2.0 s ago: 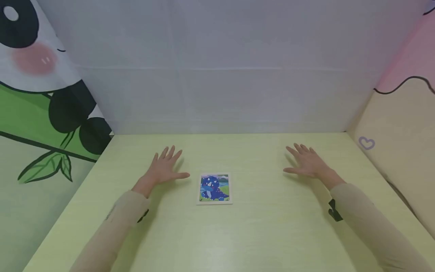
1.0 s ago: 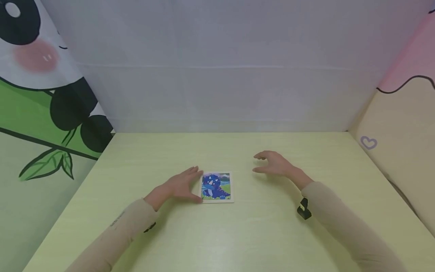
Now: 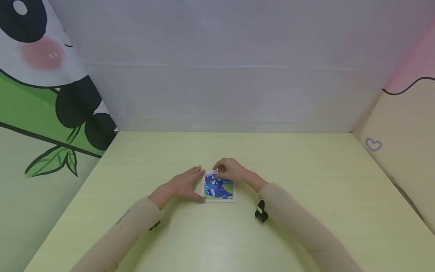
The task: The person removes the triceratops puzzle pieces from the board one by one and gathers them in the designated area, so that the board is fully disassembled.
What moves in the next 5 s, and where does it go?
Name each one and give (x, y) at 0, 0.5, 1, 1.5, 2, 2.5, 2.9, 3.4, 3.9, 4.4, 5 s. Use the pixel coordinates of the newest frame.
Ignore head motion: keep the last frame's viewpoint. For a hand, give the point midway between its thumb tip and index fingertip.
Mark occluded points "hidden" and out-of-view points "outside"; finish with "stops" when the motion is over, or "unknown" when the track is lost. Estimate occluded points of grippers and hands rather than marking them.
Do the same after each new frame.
blue top-left corner puzzle piece: (210, 178) (210, 178) (211, 179) (210, 179) (211, 179) (211, 178) (212, 178) (233, 172) (249, 175) stops
right hand: (208, 173) (206, 177) (206, 177) (205, 177) (205, 177) (206, 177) (207, 177) (230, 171) (245, 173) stops

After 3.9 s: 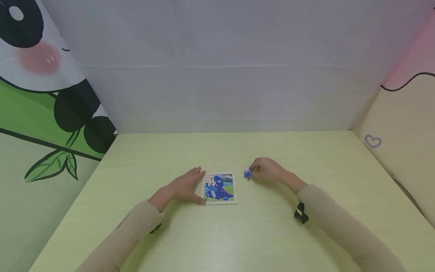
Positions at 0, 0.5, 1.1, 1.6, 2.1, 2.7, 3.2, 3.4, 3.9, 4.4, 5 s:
right hand: (245, 173) (247, 174) (247, 174) (242, 169) (220, 175) (216, 177) stops

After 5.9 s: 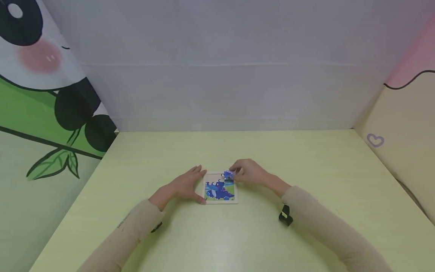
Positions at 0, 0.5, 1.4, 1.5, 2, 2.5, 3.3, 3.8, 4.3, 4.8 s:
blue top-edge puzzle piece: (228, 175) (253, 173) (265, 173) stops
right hand: (225, 174) (249, 172) (261, 173) (261, 173) (262, 173) (255, 169) (224, 177) stops

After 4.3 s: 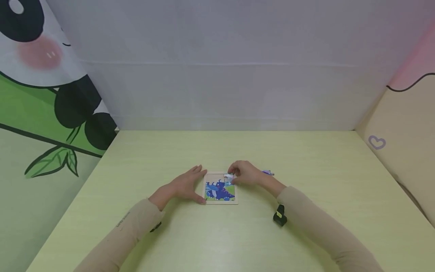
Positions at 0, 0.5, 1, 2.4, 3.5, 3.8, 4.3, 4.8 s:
sky-and-hill corner puzzle piece: (229, 178) (229, 178) (234, 176) (280, 174) stops
right hand: (224, 177) (224, 177) (230, 174) (276, 173) (276, 174) (269, 170) (236, 173) (211, 179)

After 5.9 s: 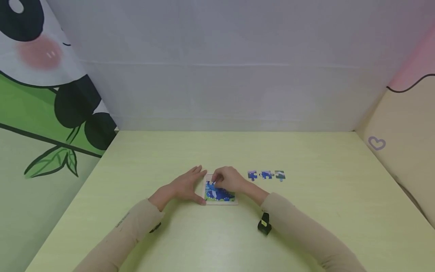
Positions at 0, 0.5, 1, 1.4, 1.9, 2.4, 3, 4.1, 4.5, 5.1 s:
light blue side-edge puzzle piece: (211, 187) (212, 186) (222, 182) (241, 181) (255, 186) stops
right hand: (208, 184) (207, 183) (218, 178) (236, 178) (250, 182) (250, 182) (251, 183) (220, 182) (214, 186) (215, 186)

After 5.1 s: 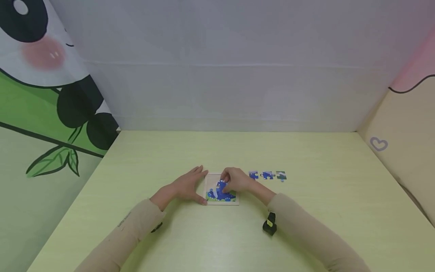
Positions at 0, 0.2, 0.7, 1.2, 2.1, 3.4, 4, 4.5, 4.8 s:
dark blue center puzzle piece: (221, 187) (221, 186) (221, 186) (220, 186) (261, 186) (270, 188) (271, 190) hidden hidden
right hand: (216, 186) (215, 185) (215, 185) (215, 185) (256, 183) (264, 186) (252, 182) (225, 187) (222, 188)

